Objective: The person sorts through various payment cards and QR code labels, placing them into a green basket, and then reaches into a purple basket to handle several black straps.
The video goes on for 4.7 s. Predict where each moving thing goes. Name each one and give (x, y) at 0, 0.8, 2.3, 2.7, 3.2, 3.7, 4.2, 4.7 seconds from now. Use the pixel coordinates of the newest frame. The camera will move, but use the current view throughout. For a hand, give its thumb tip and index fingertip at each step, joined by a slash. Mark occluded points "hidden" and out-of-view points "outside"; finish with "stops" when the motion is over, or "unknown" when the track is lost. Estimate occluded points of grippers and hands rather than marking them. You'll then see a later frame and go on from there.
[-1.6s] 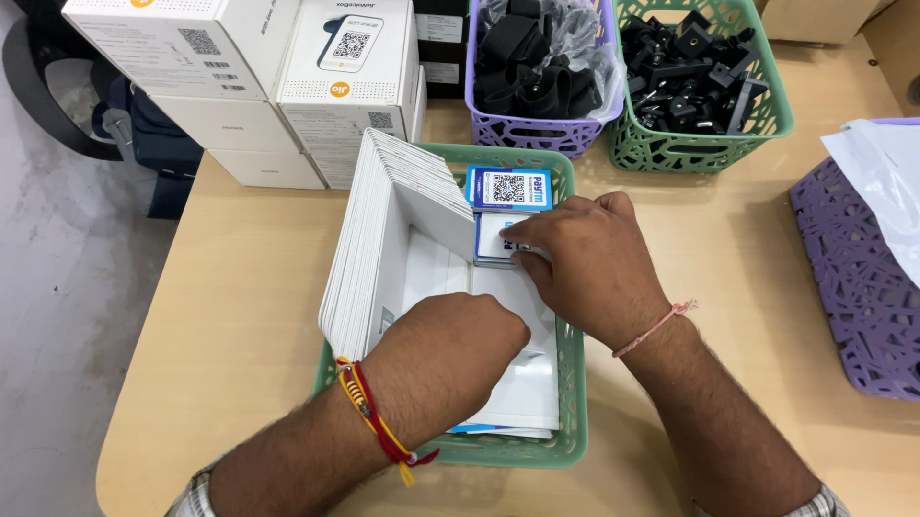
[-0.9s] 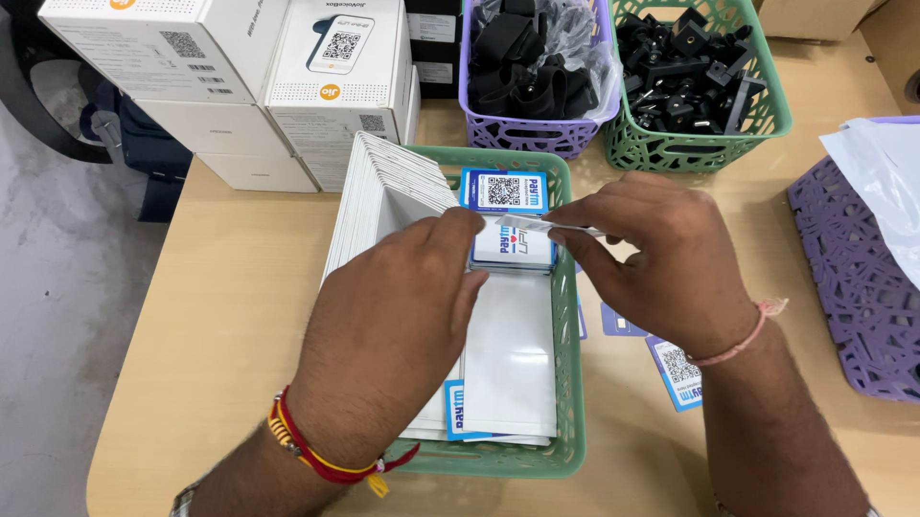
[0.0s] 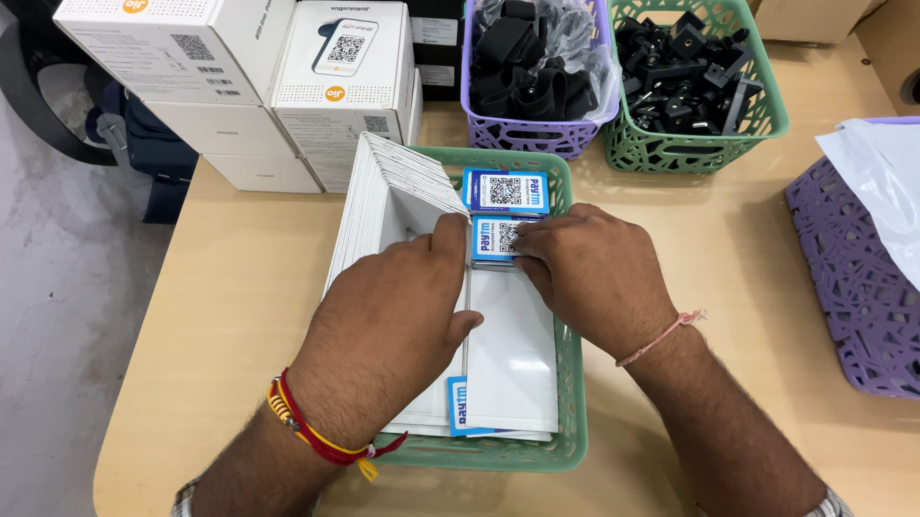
Paytm QR card: (510, 237) (537, 238) (537, 238) (537, 238) (537, 238) (537, 238) (537, 238) hidden
Paytm QR card: (461, 409) (461, 409) hidden (586, 283) (590, 293) (551, 236) (541, 256) (533, 235)
small dark blue SIM card: hidden (587, 241) (587, 241) (587, 241) (592, 252) (603, 273) (610, 276) (613, 271)
left hand: (470, 327)/(452, 242) (476, 343)/(457, 244) (405, 421)/(420, 415) (533, 325)/(533, 284) (559, 328)/(548, 289) (508, 257)/(495, 239) (501, 254)/(496, 268) (502, 250)/(499, 251)
right hand: (522, 269)/(523, 247) (565, 300)/(572, 269) (580, 306)/(556, 264) (584, 274)/(596, 214) (597, 278)/(600, 246) (598, 301)/(593, 262) (599, 303)/(604, 268) (597, 292)/(597, 263)

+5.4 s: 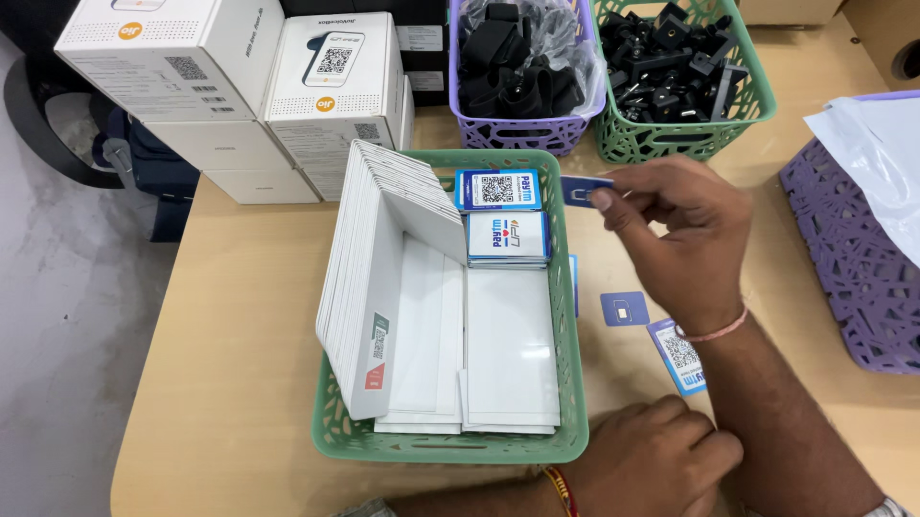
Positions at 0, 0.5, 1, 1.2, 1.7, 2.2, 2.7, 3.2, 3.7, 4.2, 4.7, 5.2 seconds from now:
Paytm QR card: (574, 284) hidden hidden hidden hidden (587, 282) (549, 222) (479, 231) (494, 229) stops
small dark blue SIM card: (586, 191) (498, 225) (501, 231) (501, 231) (501, 231) (501, 231) (501, 231) hidden hidden hidden hidden hidden
small dark blue SIM card: (624, 309) (624, 309) (624, 309) (624, 309) (624, 309) (624, 309) (624, 309) (624, 309) (624, 309) (630, 312) (626, 236) (499, 234)
left hand: (708, 484)/(700, 467) (678, 450)/(666, 441) (673, 459)/(656, 458) (674, 463)/(654, 461) (679, 459)/(655, 459) (675, 463)/(650, 460) (677, 463)/(653, 461) (664, 463)/(642, 461) (680, 462)/(661, 460) (681, 465)/(661, 463) (673, 456)/(652, 454) (668, 465)/(665, 461)
right hand: (598, 196)/(606, 188) (510, 255)/(510, 235) (530, 242)/(523, 217) (608, 228)/(606, 196) (572, 307)/(571, 258) (577, 316)/(594, 259) (576, 232)/(588, 225) (497, 262)/(500, 240) (585, 210)/(588, 194) (621, 341)/(616, 297) (613, 242)/(611, 227) (513, 257)/(507, 247)

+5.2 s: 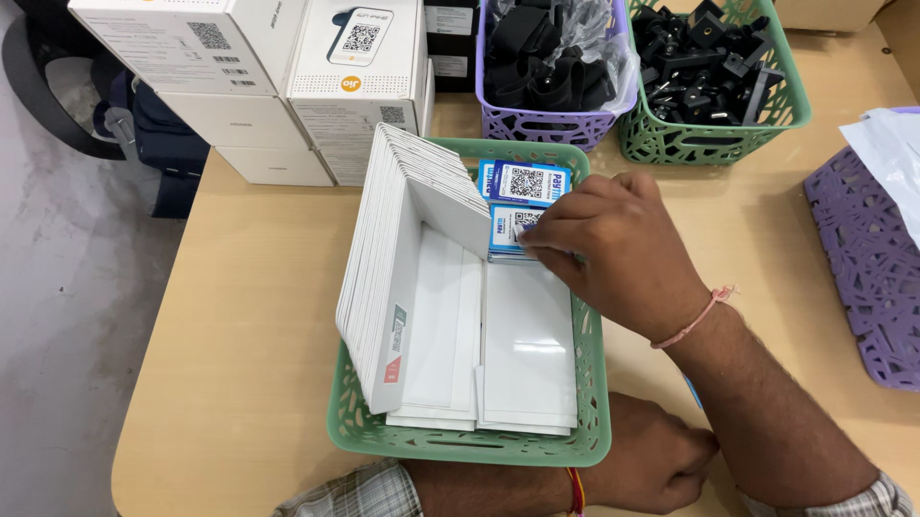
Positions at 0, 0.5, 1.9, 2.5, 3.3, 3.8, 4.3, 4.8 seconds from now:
large green basket of cards and envelopes: (471, 302) (471, 302) (471, 302) (471, 302) (404, 336) (288, 331) (292, 326) (269, 330)
small purple basket: (553, 72) (553, 72) (553, 72) (553, 72) (553, 72) (553, 72) (553, 72) (537, 42)
Paytm QR card: (693, 391) (693, 391) (578, 234) (522, 235) (355, 250) stops
left hand: (688, 476)/(684, 471) (692, 478)/(676, 469) (466, 449)/(434, 461) (388, 362)/(319, 281) (319, 431)/(262, 380) (202, 419)/(149, 369) (210, 410)/(109, 376) (504, 454)/(497, 444)
right hand: (538, 257)/(533, 245) (548, 258)/(535, 235) (603, 252)/(597, 229) (536, 285)/(533, 231) (500, 342)/(509, 236) (401, 326)/(416, 214) (461, 224)/(456, 189) (500, 99)/outside

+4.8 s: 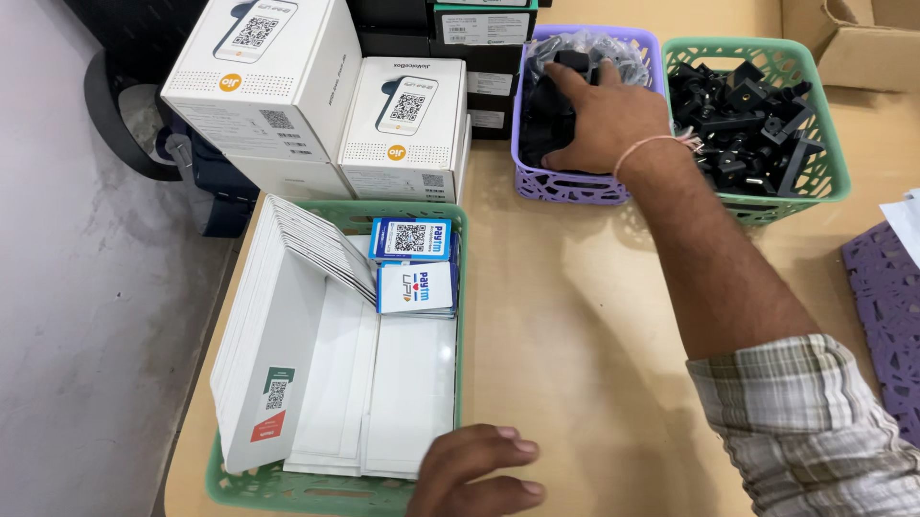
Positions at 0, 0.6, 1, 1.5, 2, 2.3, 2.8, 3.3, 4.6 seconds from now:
small purple basket: (586, 118) (589, 256) (610, 407) (604, 414) stops
black elastic strap with buckle: (558, 83) (558, 83) (669, 335) (577, 435) (673, 366) (637, 371) (604, 390) stops
black elastic strap with buckle: (549, 139) (549, 139) (714, 480) outside outside outside outside (548, 513) (594, 506)
clear plastic bag of black parts: hidden hidden hidden (701, 516) (701, 516) (701, 516) (701, 516) (709, 453) (716, 465)
left hand: (536, 505)/(530, 494) (603, 499)/(597, 467) outside/(529, 405) outside/(516, 427) (583, 476)/(492, 418) (545, 505)/(473, 508) (545, 470)/(488, 440) (537, 455)/(492, 435) (585, 509)/(536, 476)
right hand: (549, 166)/(553, 62) (582, 310)/(556, 268) (725, 406)/(701, 355) outside/(587, 448) (729, 349)/(753, 329) (658, 371)/(677, 357) (600, 460)/(601, 402) (667, 406)/(696, 388) (689, 477)/(664, 434)

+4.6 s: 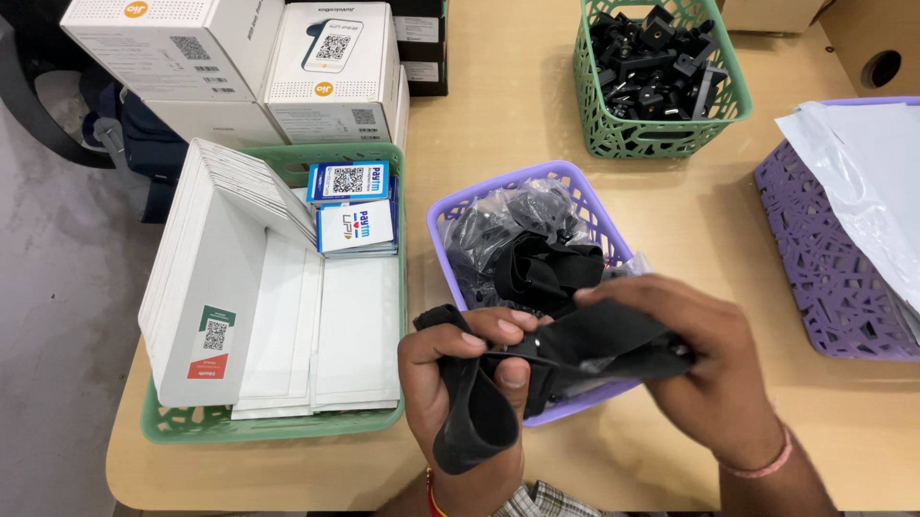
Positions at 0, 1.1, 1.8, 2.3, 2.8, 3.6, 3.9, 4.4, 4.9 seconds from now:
small purple basket: (543, 290) (543, 290) (539, 296) (545, 294) (545, 269) (529, 125) (526, 82) (527, 43) (515, 31)
black elastic strap with buckle: (546, 273) (546, 273) (559, 273) (551, 270) outside stops
black elastic strap with buckle: (532, 362) (532, 360) (542, 358) (533, 370) (537, 346) (491, 47) stops
left hand: (523, 362)/(477, 342) (542, 384)/(497, 311) (516, 348)/(476, 285) (554, 439)/(495, 315) (511, 363)/(505, 308) (522, 329)/(459, 265) (538, 339)/(492, 274) (542, 347)/(505, 286) (539, 351)/(508, 293)
right hand: (620, 338)/(594, 301) (590, 382)/(554, 346) (561, 381)/(581, 284) (556, 434)/(540, 315) (608, 413)/(596, 276) (544, 216)/(542, 162) (537, 164)/(543, 109) (535, 99)/(534, 52) (547, 103)/(566, 12)

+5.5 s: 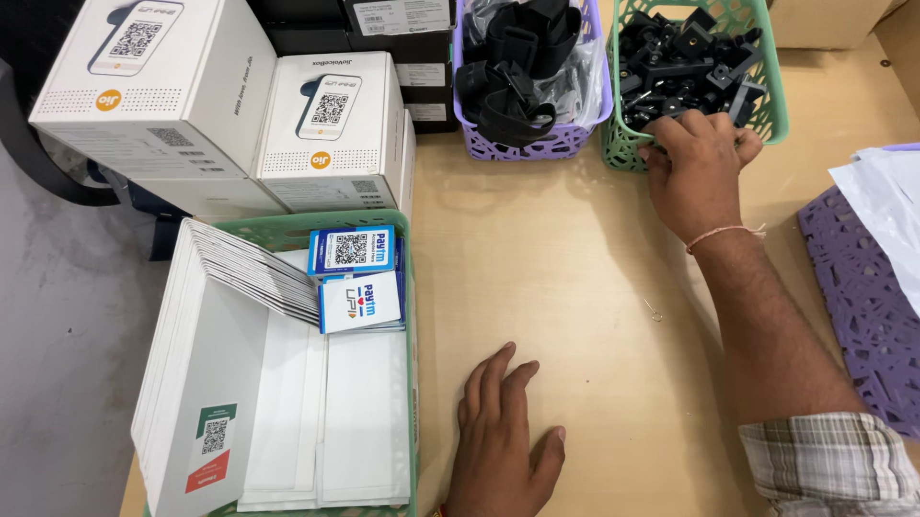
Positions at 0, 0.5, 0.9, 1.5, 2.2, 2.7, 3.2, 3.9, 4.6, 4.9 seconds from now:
small green basket of black clips: (693, 79) (695, 101) stops
large purple basket of poly mailers: (873, 287) (873, 287) outside (909, 293) (822, 358) (677, 344) (657, 331) (577, 256) (566, 243) (570, 238)
left hand: (555, 432)/(526, 368) (557, 439)/(531, 374) (557, 445)/(530, 383) (562, 451)/(536, 388) (584, 478)/(542, 382) (559, 451)/(485, 357) (537, 429)/(501, 356) (493, 359)/(457, 327) (487, 343)/(451, 315) (500, 344)/(452, 315)
right hand: (649, 152)/(651, 152) (705, 235)/(741, 197) (853, 274)/outside (847, 219)/(886, 221) (676, 412)/(691, 406) (671, 497)/(686, 442) (738, 447)/(791, 323) (653, 352)/(694, 237) (640, 337)/(681, 224) (640, 326)/(683, 222)

